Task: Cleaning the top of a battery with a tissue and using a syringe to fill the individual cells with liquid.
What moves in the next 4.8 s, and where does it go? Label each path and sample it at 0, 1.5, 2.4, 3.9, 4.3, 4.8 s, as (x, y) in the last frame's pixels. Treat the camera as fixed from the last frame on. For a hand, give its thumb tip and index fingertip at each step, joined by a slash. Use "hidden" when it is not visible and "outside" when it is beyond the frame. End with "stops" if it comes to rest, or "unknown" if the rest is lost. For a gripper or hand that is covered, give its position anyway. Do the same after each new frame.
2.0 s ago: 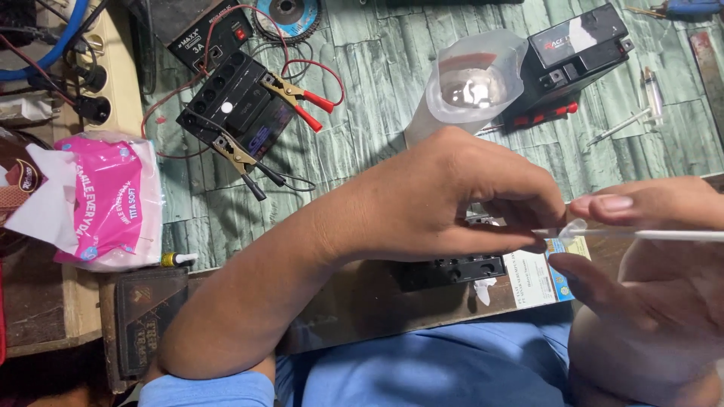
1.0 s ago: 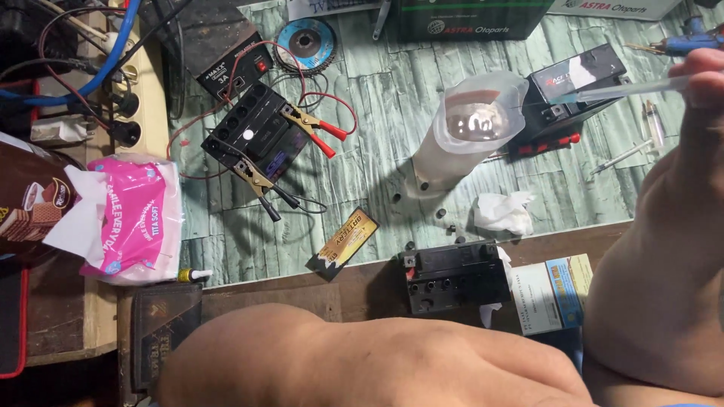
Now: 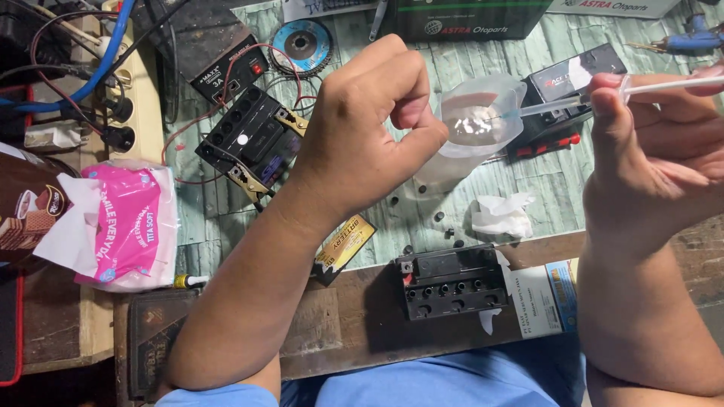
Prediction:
thin clear syringe with white plunger: (605, 95) (632, 108) (535, 279) (514, 280) stops
left hand: (416, 114)/(397, 122) (428, 115)/(395, 133) (502, 224)/(454, 228) (492, 280)/(496, 278) stops
right hand: (607, 79)/(669, 79) (675, 108)/(692, 111) (537, 277)/(584, 280) (523, 289)/(536, 286) (528, 282)/(542, 279) (538, 282)/(551, 282)

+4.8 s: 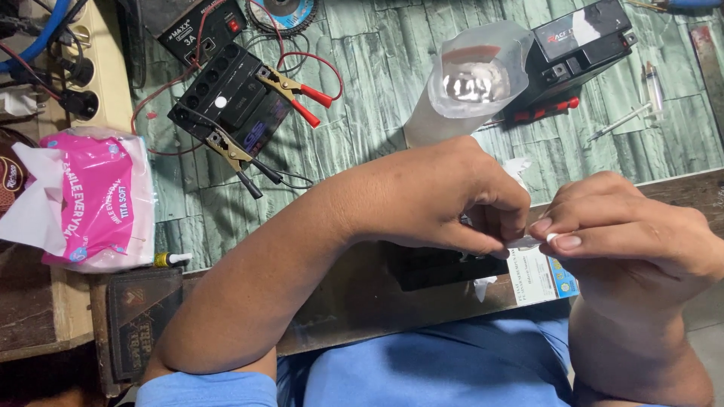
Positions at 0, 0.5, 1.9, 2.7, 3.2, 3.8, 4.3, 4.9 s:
thin clear syringe with white plunger: (520, 242) (526, 242) (533, 242) (537, 241) (540, 241) (538, 239) (537, 239) (546, 242)
right hand: (543, 248)/(556, 247) (555, 245)/(569, 246) (592, 245)/(630, 254) (630, 240)/(667, 249) (633, 239)/(673, 252) (629, 238)/(668, 248) (630, 238)/(666, 250) (635, 230)/(682, 234)

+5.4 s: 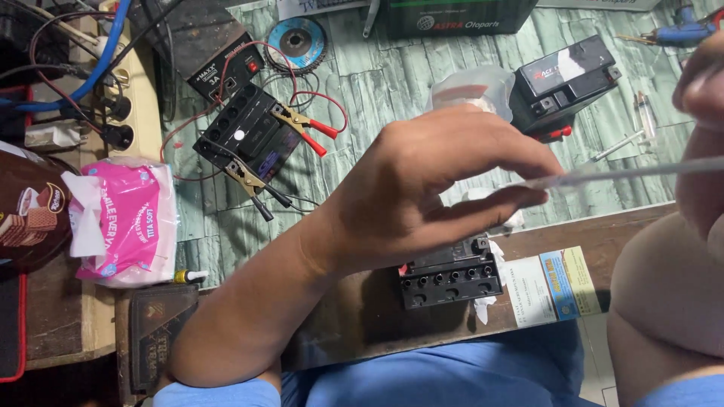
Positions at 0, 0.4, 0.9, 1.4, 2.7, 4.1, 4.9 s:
thin clear syringe with white plunger: (571, 179) (575, 76) (498, 60) (494, 61) (489, 59) (486, 62) (485, 63)
left hand: (536, 201)/(554, 175) (498, 114)/(523, 78) (470, 92)/(482, 72) (473, 91)/(479, 77) (473, 89)/(477, 72) (475, 89)/(478, 72) (480, 91)/(481, 74)
right hand: (644, 150)/(662, 167) (550, 83)/(582, 49) (484, 87)/outside (480, 92)/outside (481, 77)/outside (480, 79)/(536, 23) (472, 79)/(504, 54)

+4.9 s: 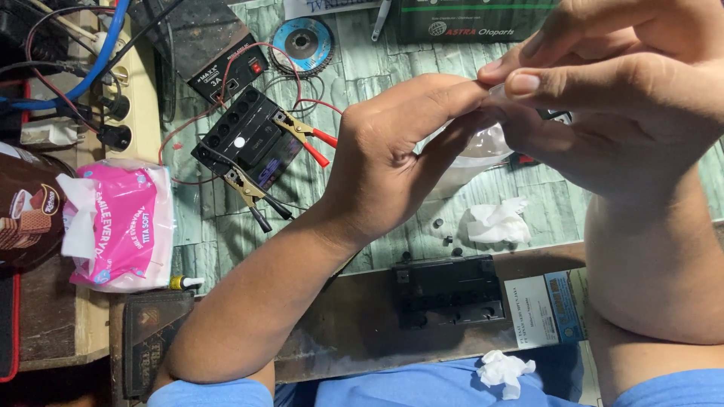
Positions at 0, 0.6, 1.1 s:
right hand: (483, 107)/(520, 83) (564, 163)/(617, 55) (528, 390)/(509, 369)

